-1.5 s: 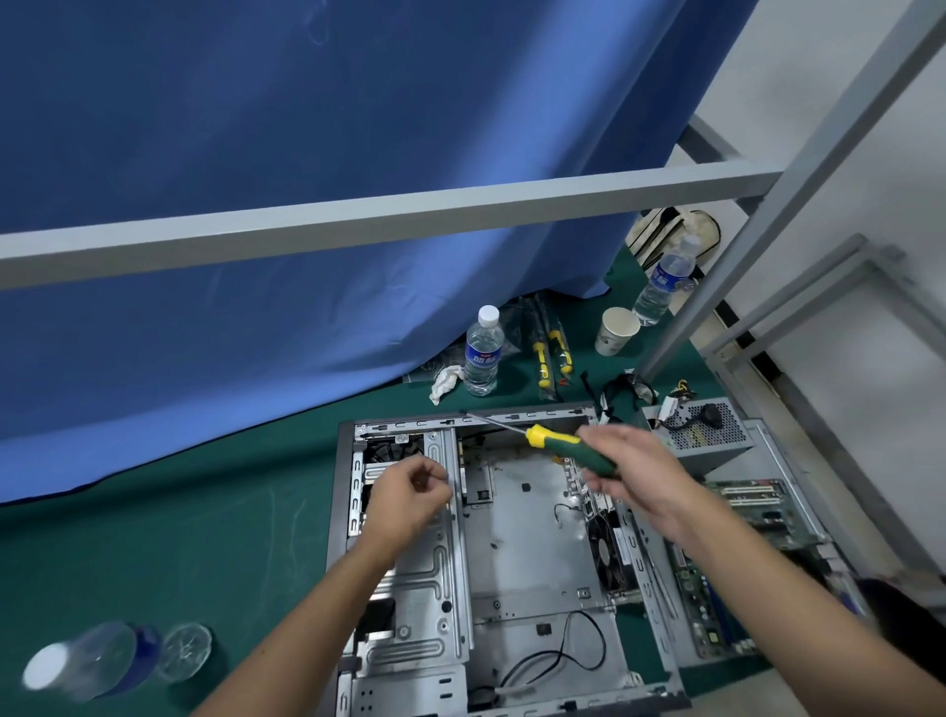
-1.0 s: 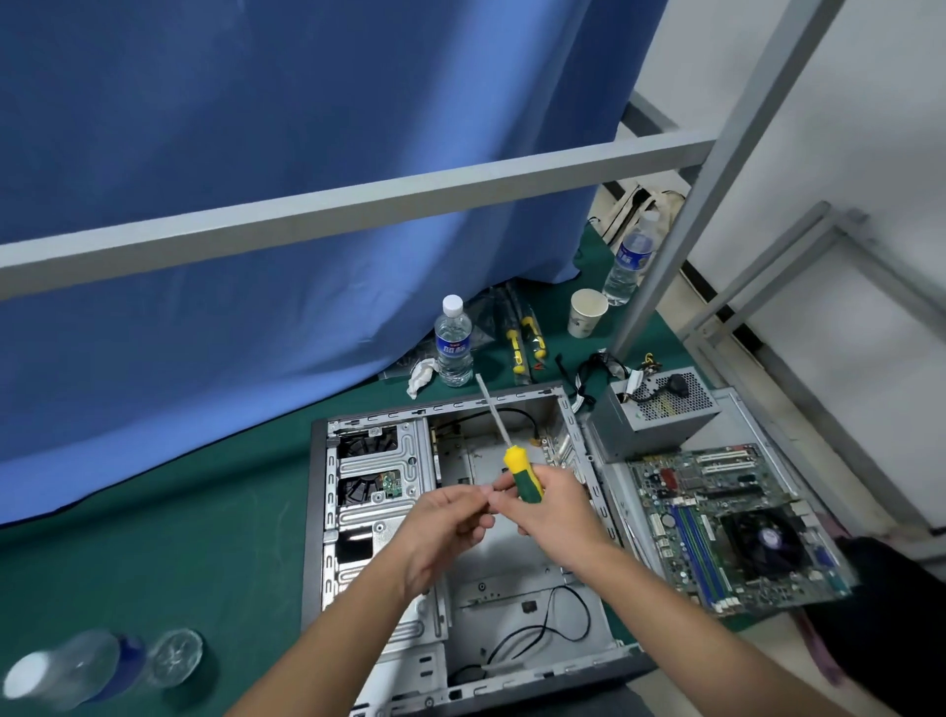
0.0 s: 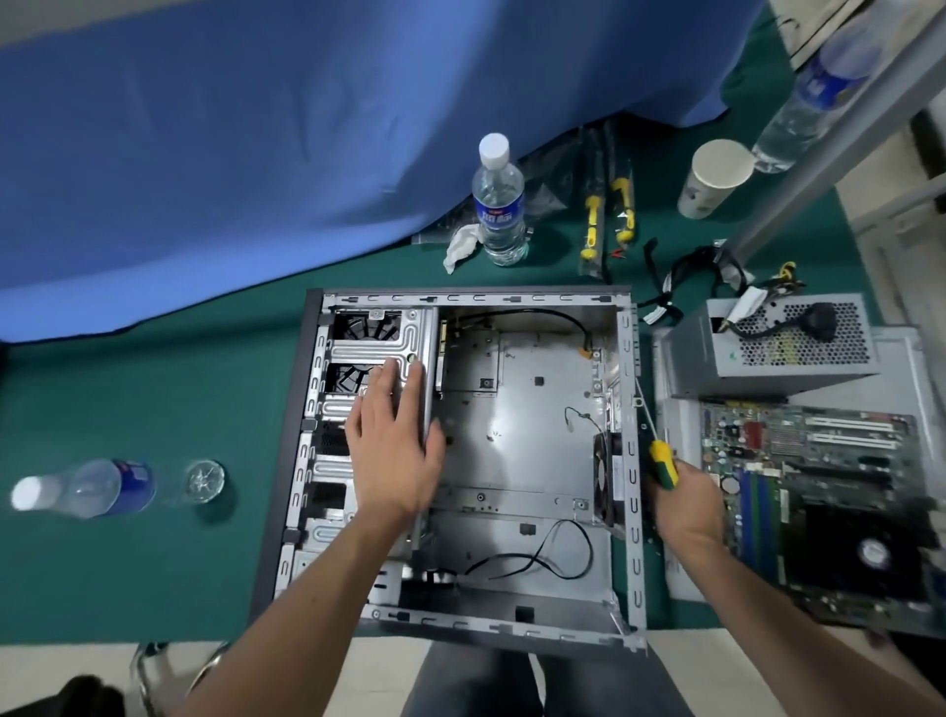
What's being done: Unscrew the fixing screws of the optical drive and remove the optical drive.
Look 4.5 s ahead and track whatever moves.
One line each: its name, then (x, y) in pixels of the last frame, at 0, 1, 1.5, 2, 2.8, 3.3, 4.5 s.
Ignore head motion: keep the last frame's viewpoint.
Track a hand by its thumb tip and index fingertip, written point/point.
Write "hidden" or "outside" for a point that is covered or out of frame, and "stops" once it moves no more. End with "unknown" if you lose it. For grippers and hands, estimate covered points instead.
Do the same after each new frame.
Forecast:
green and yellow screwdriver: (661, 455) (435, 309) (425, 286) (397, 267) (318, 251) (318, 265) (323, 259)
left hand: (434, 416)/(412, 364) (352, 347)/(336, 312) (353, 343)/(341, 307) stops
right hand: (650, 480)/(651, 486) (435, 317)/(430, 294) (425, 291)/(419, 282) (400, 265)/(403, 267) (292, 210)/(285, 195) (281, 235)/(293, 221) (304, 213)/(294, 212)

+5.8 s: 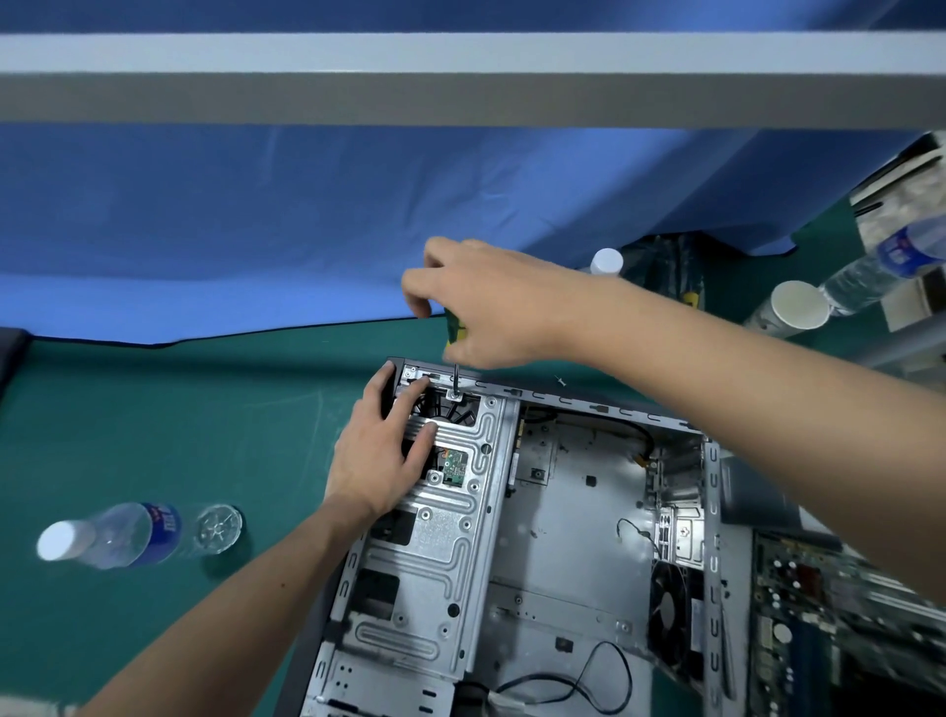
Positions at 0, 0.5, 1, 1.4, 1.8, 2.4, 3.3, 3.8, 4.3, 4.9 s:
green and yellow screwdriver: (455, 334) (463, 351) (458, 349) (461, 347) (460, 346) (456, 350) (490, 352) (565, 427) (590, 529) (612, 590)
small metal screw: (454, 395) (455, 397) (455, 398) (455, 397) (452, 396) (444, 394) (437, 405) hidden hidden hidden
left hand: (429, 423)/(421, 380) (430, 424)/(421, 380) (430, 424)/(421, 380) (429, 424)/(419, 379) (430, 424)/(422, 381) (430, 425)/(421, 381) (430, 426)/(421, 382) (459, 442)/(452, 393) (482, 503)/(481, 533) (576, 591)/(574, 649)
right hand: (444, 337)/(433, 310) (435, 312)/(444, 301) (463, 334)/(427, 318) (464, 333)/(430, 315) (457, 339)/(435, 312) (447, 309)/(440, 300) (511, 345)/(492, 316) (593, 425)/(614, 398) (590, 579)/(578, 528) (567, 617)/(574, 630)

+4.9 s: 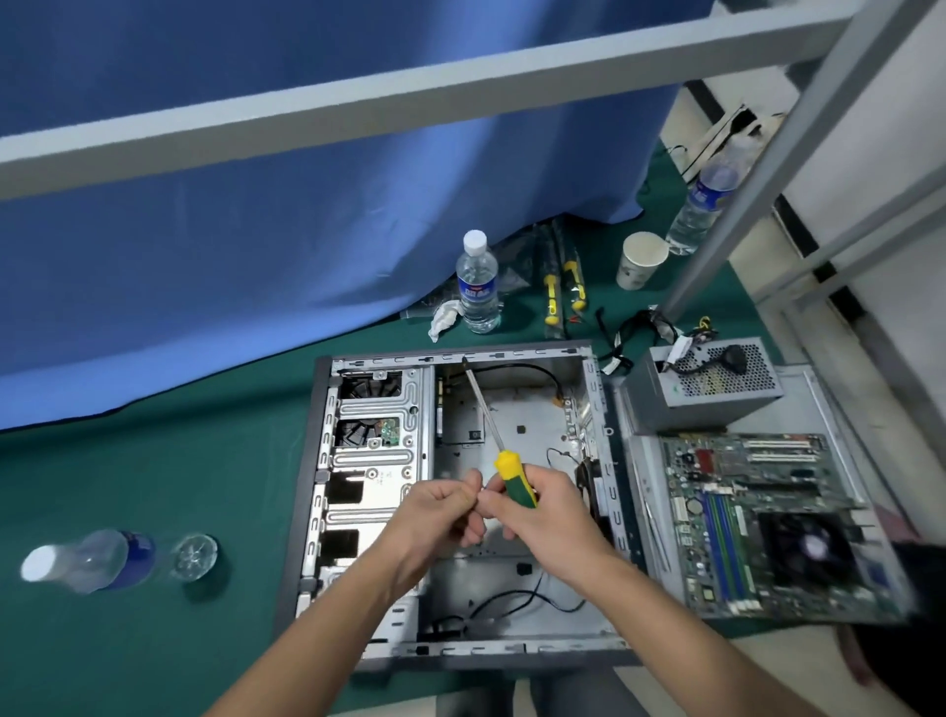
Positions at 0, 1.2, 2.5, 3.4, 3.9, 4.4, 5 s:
green and yellow screwdriver: (511, 469) (667, 516) (334, 388) (333, 384) (340, 385) (387, 389) (478, 418)
black drive with green circuit board: (370, 421) (370, 421) (390, 429) (446, 415) (495, 420) (496, 426) (547, 466)
left hand: (484, 476)/(491, 520) (462, 525)/(413, 440) (346, 418)/(337, 402) (349, 408)/(334, 399) (351, 412)/(331, 394) (440, 429)/(416, 431) (560, 459)/(534, 458)
right hand: (482, 498)/(489, 506) (652, 523)/(653, 544) (439, 383)/(446, 375) (471, 380)/(485, 369) (534, 382)/(533, 360) (528, 389)/(521, 369) (575, 534)/(540, 401)

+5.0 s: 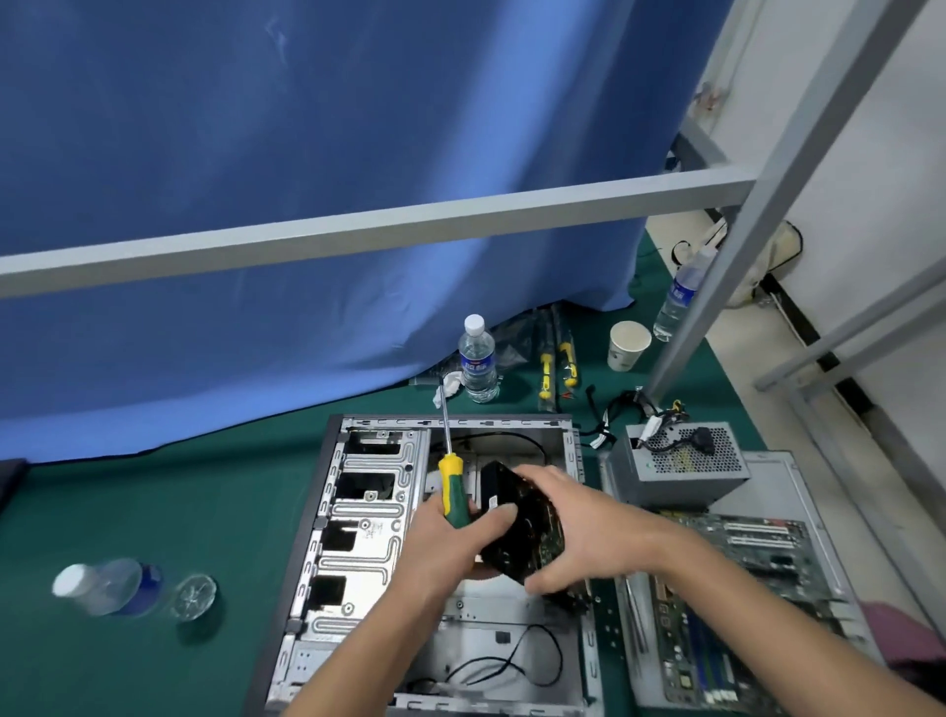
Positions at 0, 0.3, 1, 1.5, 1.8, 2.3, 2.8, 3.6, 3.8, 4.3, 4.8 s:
green and yellow screwdriver: (451, 473) (514, 514) (600, 525) (614, 529) (615, 539) (682, 595) (684, 594) (674, 597) stops
black drive with green circuit board: (517, 525) (615, 509) (683, 551) (695, 544) (732, 539) stops
open metal computer case: (440, 569) (440, 569) (440, 569) (440, 569) (440, 569) (440, 569) (440, 569) (449, 560) (445, 556) (439, 549) (435, 550)
left hand: (518, 514)/(500, 514) (536, 520)/(539, 534) (613, 552)/(614, 565) (625, 553)/(626, 565) (630, 567)/(629, 576) (613, 603)/(598, 538) (596, 607)/(579, 528) (322, 551)/(290, 523) (312, 556)/(283, 532) (322, 563)/(291, 529) (346, 589)/(303, 558)
right hand: (529, 585)/(512, 464) (628, 556)/(619, 441) (709, 587)/(686, 487) (722, 582)/(709, 495) (683, 551)/(674, 527) (668, 583)/(679, 599) (668, 591)/(697, 600) (564, 544)/(571, 486) (568, 542)/(564, 480) (534, 542)/(560, 496) (527, 587)/(575, 536)

